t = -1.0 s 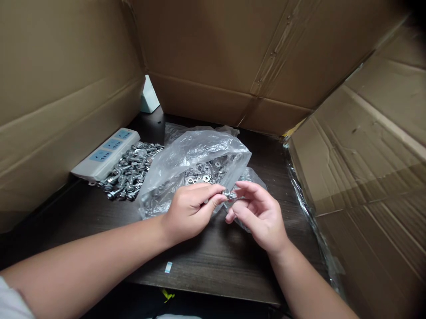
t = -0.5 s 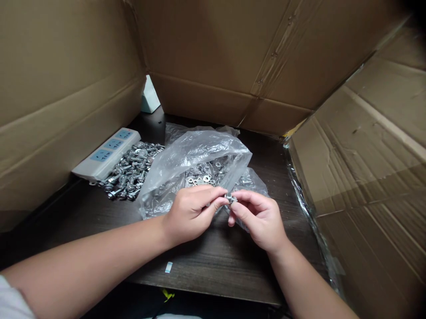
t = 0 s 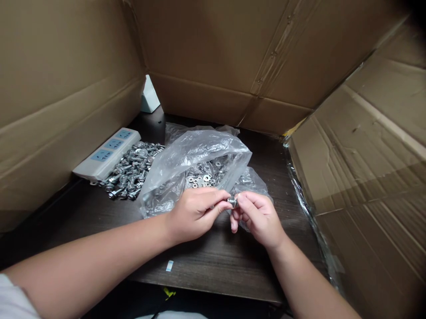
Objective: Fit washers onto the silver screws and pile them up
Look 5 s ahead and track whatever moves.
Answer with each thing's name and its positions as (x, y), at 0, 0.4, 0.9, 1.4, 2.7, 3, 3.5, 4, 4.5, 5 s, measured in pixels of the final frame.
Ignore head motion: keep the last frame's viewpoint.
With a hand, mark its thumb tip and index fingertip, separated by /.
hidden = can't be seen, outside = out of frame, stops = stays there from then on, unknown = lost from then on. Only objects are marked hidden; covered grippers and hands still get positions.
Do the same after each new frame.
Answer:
right hand: (238, 197)/(235, 215) (245, 192)/(231, 199) (235, 203)/(232, 199) (242, 195)/(231, 196) (238, 203)/(232, 192) (240, 196)/(235, 209) (240, 204)/(234, 189) (241, 200)/(236, 213) (242, 201)/(237, 190) (240, 191)/(230, 206)

